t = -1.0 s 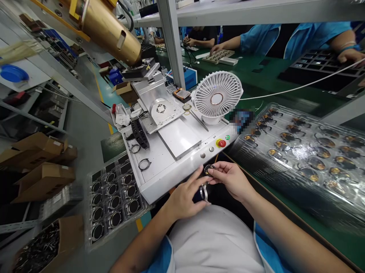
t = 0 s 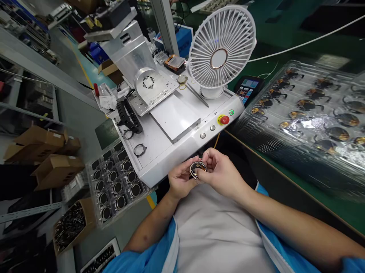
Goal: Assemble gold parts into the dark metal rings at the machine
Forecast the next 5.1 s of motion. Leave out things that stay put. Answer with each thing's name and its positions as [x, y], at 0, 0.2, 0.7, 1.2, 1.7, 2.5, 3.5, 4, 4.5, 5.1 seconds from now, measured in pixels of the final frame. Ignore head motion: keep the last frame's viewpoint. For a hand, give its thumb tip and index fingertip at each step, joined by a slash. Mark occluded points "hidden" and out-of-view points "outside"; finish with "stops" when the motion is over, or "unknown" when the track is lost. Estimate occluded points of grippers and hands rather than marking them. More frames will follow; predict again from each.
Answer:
dark metal watch ring: [197, 170] [198, 171] [196, 170] [191, 163] [187, 159] [189, 159] [192, 168] [112, 168] hidden hidden
round black and gold part: [198, 169] [198, 170] [197, 170] [191, 163] [187, 159] [189, 159] [192, 168] [112, 168] hidden hidden
dark metal watch ring: hidden hidden hidden hidden hidden hidden hidden hidden [110, 162] [70, 117]
left hand: [203, 182]/[191, 161] [204, 183]/[192, 160] [203, 182]/[190, 160] [197, 171]/[186, 156] [196, 167]/[180, 146] [198, 165]/[185, 148] [201, 170]/[198, 162] [115, 168]/[114, 165] [115, 165]/[112, 162] [69, 122]/[77, 144]
right hand: [195, 171]/[205, 165] [196, 171]/[205, 165] [190, 172]/[202, 164] [185, 165]/[198, 163] [188, 124]/[203, 128] [187, 160]/[200, 163] unknown

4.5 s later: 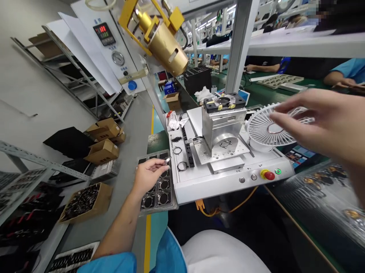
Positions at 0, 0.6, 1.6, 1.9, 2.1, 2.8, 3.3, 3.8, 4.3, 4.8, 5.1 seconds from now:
dark metal watch ring: [224, 100] [223, 98] [265, 187] [266, 188] [260, 197] [246, 212] [247, 217] [240, 217] [240, 223] stops
round black and gold part: hidden hidden hidden hidden hidden outside outside [248, 190] [243, 190] stops
dark metal watch ring: [165, 163] [177, 131] [223, 100] [219, 99] [219, 99] [219, 99] hidden hidden hidden hidden hidden
left hand: [169, 167]/[165, 164] [181, 135]/[175, 146] [228, 126]/[225, 102] [213, 176]/[213, 161] [230, 202]/[230, 192] [247, 222]/[246, 205] [246, 225]/[249, 209] [237, 230]/[242, 193] [239, 238]/[238, 193] stops
right hand: [262, 111]/[265, 108] [219, 107]/[215, 101] [259, 189]/[267, 170] [259, 188]/[271, 168] [252, 201]/[259, 179] outside outside [254, 192]/[247, 181] [245, 190]/[242, 187] [247, 192]/[246, 178] [249, 193]/[243, 186]

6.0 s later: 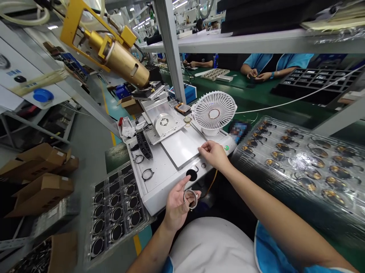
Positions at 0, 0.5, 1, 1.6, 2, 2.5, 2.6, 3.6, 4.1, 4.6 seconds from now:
dark metal watch ring: [190, 199] [209, 205] [210, 208] [196, 195] [198, 198] [199, 199] [199, 199] [191, 189] [192, 189] [195, 188]
round black and gold part: [192, 175] [202, 171] [209, 179] [213, 184] [202, 196] [200, 197] [200, 197] [191, 189] [192, 189] [195, 188]
left hand: [188, 207]/[189, 177] [216, 217]/[204, 181] [216, 223]/[210, 189] [197, 206]/[194, 184] [202, 211]/[194, 188] [202, 213]/[193, 190] [202, 213]/[193, 190] [194, 197]/[185, 183] [200, 199]/[186, 176] [202, 196]/[190, 176]
right hand: [200, 147]/[203, 148] [200, 178]/[197, 173] [204, 184]/[204, 179] [209, 186]/[214, 187] [197, 198]/[208, 194] [197, 200]/[205, 192] [198, 200]/[205, 191] [187, 189]/[197, 186] [195, 156]/[205, 161] [193, 188]/[202, 192]

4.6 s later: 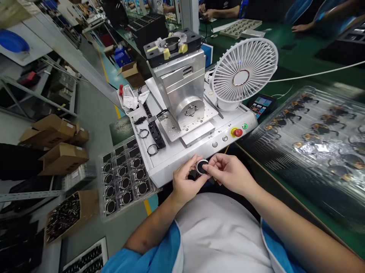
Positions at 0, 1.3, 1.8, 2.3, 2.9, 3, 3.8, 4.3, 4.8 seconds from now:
dark metal watch ring: [202, 167] [196, 173] [111, 168] hidden hidden hidden hidden hidden hidden
round black and gold part: [202, 167] [196, 172] [111, 168] hidden hidden hidden hidden hidden hidden
dark metal watch ring: [172, 42] [172, 42] [172, 42] [172, 42] [159, 22] outside [259, 120] [246, 139] [243, 142]
dark metal watch ring: hidden hidden hidden [125, 151] [145, 35] [161, 45] [169, 47] stops
left hand: [209, 174]/[198, 154] [206, 176]/[204, 167] [114, 168]/[113, 167] [125, 156]/[128, 156] [149, 39]/[147, 61] [159, 40]/[158, 62] [174, 48]/[163, 62] [172, 52]/[169, 64] [174, 53]/[166, 62]

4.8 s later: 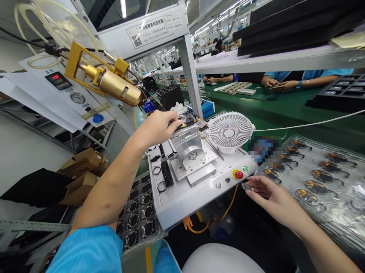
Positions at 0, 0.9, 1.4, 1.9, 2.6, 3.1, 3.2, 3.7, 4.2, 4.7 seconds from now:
dark metal watch ring: [246, 186] [245, 199] [238, 222] [229, 224] [220, 229] [220, 233] [221, 234] [214, 234] [206, 219] [220, 234]
round black and gold part: hidden hidden outside outside [235, 206] [220, 202] [220, 203] [215, 205] [207, 196] [210, 200]
dark metal watch ring: [180, 120] [171, 112] stops
left hand: [181, 125]/[177, 128] [207, 210]/[208, 198] [242, 235]/[236, 211] [233, 232]/[231, 213] [215, 242]/[231, 210] [221, 253]/[221, 205] [223, 257]/[222, 206] [211, 247]/[213, 202] [206, 227]/[210, 197] [228, 253]/[211, 203]
right hand: [246, 190]/[246, 181] [238, 202]/[237, 180] [255, 244]/[252, 212] outside [241, 209]/[233, 210] [226, 202]/[219, 190] [227, 204]/[218, 192] [225, 206]/[215, 203] [214, 167]/[218, 169] [211, 199]/[210, 194]

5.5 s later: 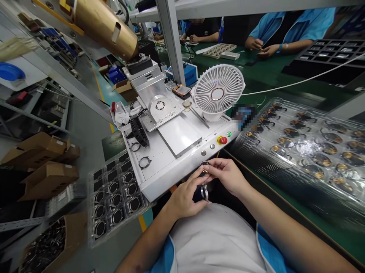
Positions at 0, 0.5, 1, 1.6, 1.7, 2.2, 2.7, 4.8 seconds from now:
dark metal watch ring: [205, 193] [196, 184] [195, 186] [195, 184] [194, 184] [190, 177] [191, 179] [133, 181]
round black and gold part: [205, 168] [199, 184] [196, 185] [195, 184] [195, 184] [190, 177] [191, 179] [133, 181]
left hand: [209, 205]/[208, 177] [199, 197]/[190, 174] [199, 199]/[190, 177] [198, 196]/[188, 176] [198, 195]/[189, 176] [195, 187]/[186, 171] [200, 188]/[182, 162] [135, 184]/[135, 178]
right hand: [203, 167]/[203, 169] [195, 186]/[204, 181] [195, 186]/[202, 178] [189, 186]/[200, 177] [188, 186]/[199, 182] [186, 180]/[195, 176] [196, 137]/[207, 143] unknown

